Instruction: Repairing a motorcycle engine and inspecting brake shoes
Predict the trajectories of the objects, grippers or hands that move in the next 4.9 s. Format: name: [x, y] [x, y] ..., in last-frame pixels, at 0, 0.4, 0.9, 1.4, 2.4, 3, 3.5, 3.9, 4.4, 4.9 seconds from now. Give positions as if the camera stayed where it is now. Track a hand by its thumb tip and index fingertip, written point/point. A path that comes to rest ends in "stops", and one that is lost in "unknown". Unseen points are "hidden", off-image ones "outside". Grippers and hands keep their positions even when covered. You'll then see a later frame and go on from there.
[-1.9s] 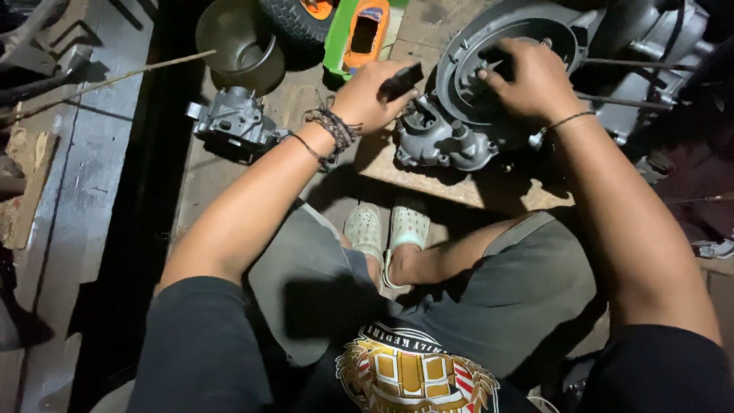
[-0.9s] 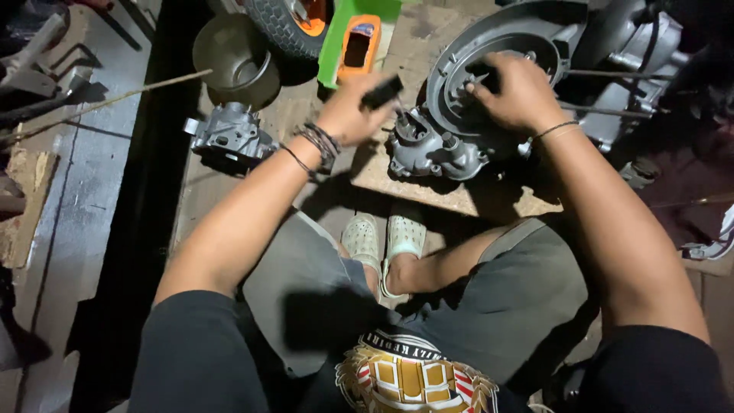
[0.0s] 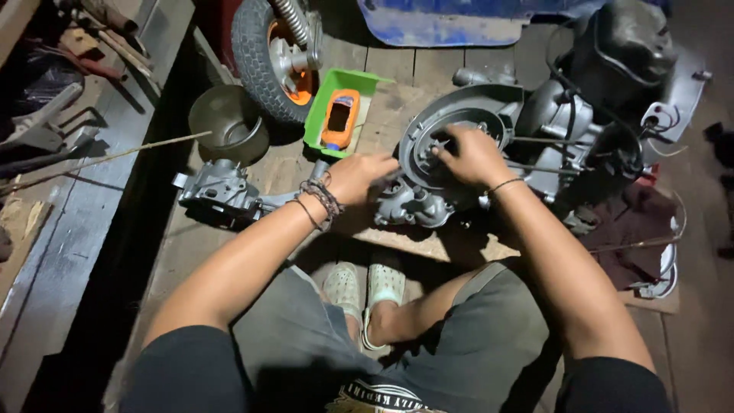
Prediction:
black-handled metal scraper: [387, 179] [372, 156] [341, 133] [369, 156] [369, 168] [369, 166] [369, 182] [375, 183] [369, 167] [371, 163]
left hand: [383, 182]/[393, 169] [382, 168]/[382, 160] [360, 144]/[349, 151] [381, 160]/[382, 150] [351, 157]/[376, 154] [365, 157]/[372, 158] [360, 182]/[378, 171] [374, 161]/[376, 162] [364, 159]/[380, 159] [360, 166]/[381, 162]

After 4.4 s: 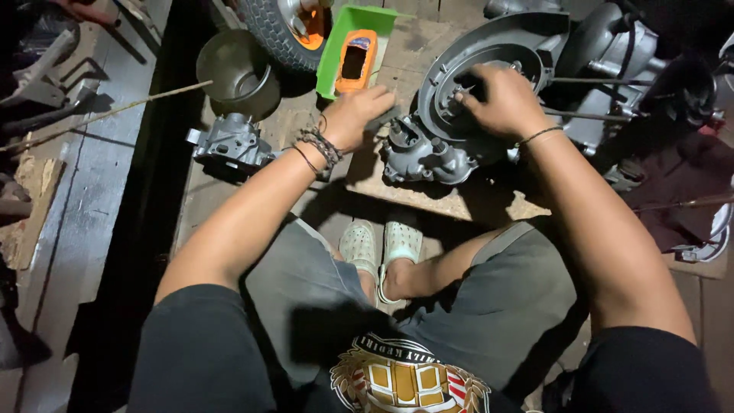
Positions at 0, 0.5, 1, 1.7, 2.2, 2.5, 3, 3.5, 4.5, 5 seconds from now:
black-handled metal scraper: [383, 118] [385, 113] [386, 130] [401, 128] [386, 108] [379, 107] [396, 136] [378, 119] [384, 116] [391, 116]
left hand: [377, 109]/[394, 109] [373, 117]/[396, 112] [378, 131]/[392, 121] [397, 121]/[399, 118] [382, 113]/[396, 94] [395, 106]/[388, 113] [376, 135]/[401, 125] [370, 115]/[385, 113] [374, 131]/[391, 112] [394, 129]/[402, 110]

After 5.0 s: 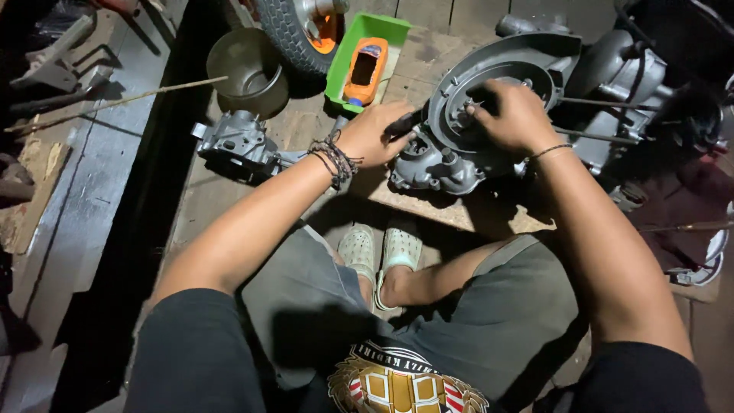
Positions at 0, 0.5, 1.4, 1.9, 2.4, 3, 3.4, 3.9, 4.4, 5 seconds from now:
black-handled metal scraper: [404, 124] [393, 122] [417, 145] [404, 133] [412, 147] [409, 142] [396, 128] [411, 136] [412, 138] [400, 122]
left hand: [406, 136]/[415, 119] [387, 121]/[405, 112] [413, 125]/[419, 130] [406, 144]/[419, 120] [418, 157]/[426, 139] [403, 152]/[422, 128] [392, 117]/[405, 115] [411, 126]/[413, 123] [402, 125]/[413, 122] [396, 140]/[412, 117]

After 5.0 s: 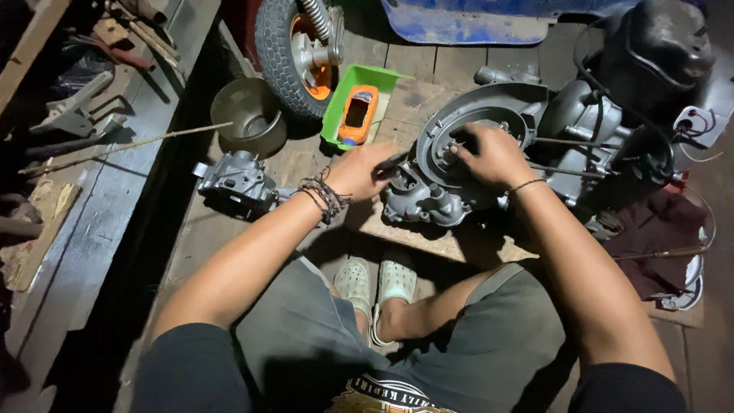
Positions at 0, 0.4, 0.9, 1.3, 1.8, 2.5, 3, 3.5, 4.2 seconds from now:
black-handled metal scraper: [391, 163] [396, 169] [381, 144] [382, 156] [382, 137] [473, 147] [666, 170] [591, 192] [620, 187]
left hand: [387, 179]/[401, 159] [388, 179]/[401, 160] [395, 157]/[398, 146] [390, 157]/[394, 144] [390, 149]/[388, 137] [486, 174]/[473, 163] [536, 174]/[523, 141] [475, 184]/[470, 170] [580, 191]/[566, 170]
right hand: [455, 150]/[465, 129] [454, 150]/[463, 133] [456, 149]/[467, 128] [456, 149]/[466, 128] [467, 156]/[472, 131] [504, 156]/[509, 135] [633, 164]/[658, 181] [585, 226]/[589, 220] [639, 218]/[626, 208]

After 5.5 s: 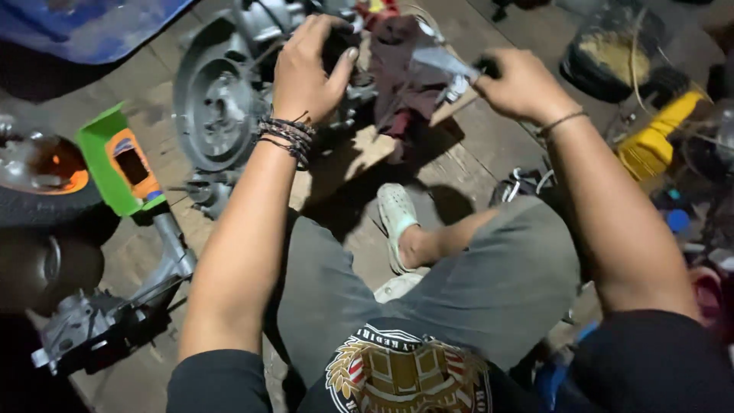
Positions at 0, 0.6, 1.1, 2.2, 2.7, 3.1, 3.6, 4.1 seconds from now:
black-handled metal scraper: [450, 64] [515, 74] [536, 55] [646, 129] [485, 144] [492, 134] hidden hidden
maroon rag: [401, 75] [401, 75] [401, 75] [401, 75] [401, 75] [401, 75] [409, 61] [403, 82]
left hand: [351, 47]/[347, 27] [438, 92]/[432, 63] [474, 97]/[479, 77] [572, 106]/[567, 65] [467, 56]/[468, 44] unknown
right hand: [474, 77]/[475, 67] [535, 92]/[525, 96] [531, 80]/[542, 65] [627, 150]/[655, 135] [478, 164]/[480, 157] [487, 130]/[496, 127] [451, 75]/[464, 78] [468, 77]/[475, 80]

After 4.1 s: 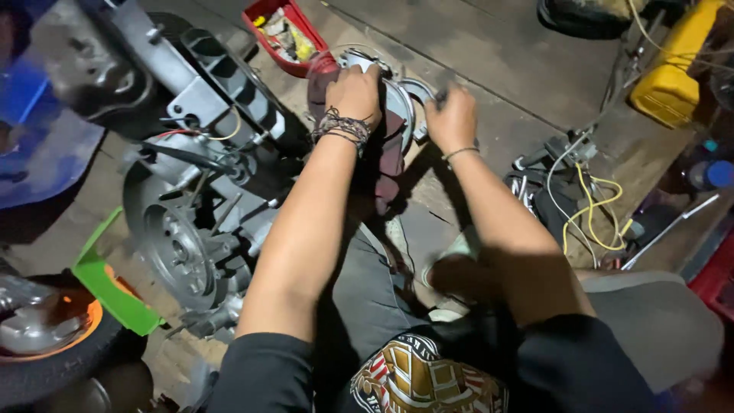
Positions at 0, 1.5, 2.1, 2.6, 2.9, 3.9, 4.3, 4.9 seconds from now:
curved silver brake shoe: [421, 101] [449, 106] [452, 108] [454, 107] [467, 91] [486, 74] [484, 64] [358, 59]
curved silver brake shoe: [403, 109] [429, 104] [426, 98] [409, 88] [398, 75] [405, 65] [411, 67] [319, 71]
maroon rag: [361, 126] [367, 141] stops
left hand: [367, 99]/[373, 77] [427, 132]/[411, 103] [426, 121]/[412, 106] [408, 94]/[409, 91] [387, 86]/[387, 85] [425, 58]/[439, 53] [401, 44]/[439, 64] [298, 30]/[322, 43]
right hand: [432, 99]/[441, 100] [454, 116]/[465, 119] [455, 116]/[467, 120] [459, 117]/[461, 124] [471, 104]/[471, 109] [475, 84]/[490, 77] [470, 85]/[483, 79] [413, 91]/[413, 82]

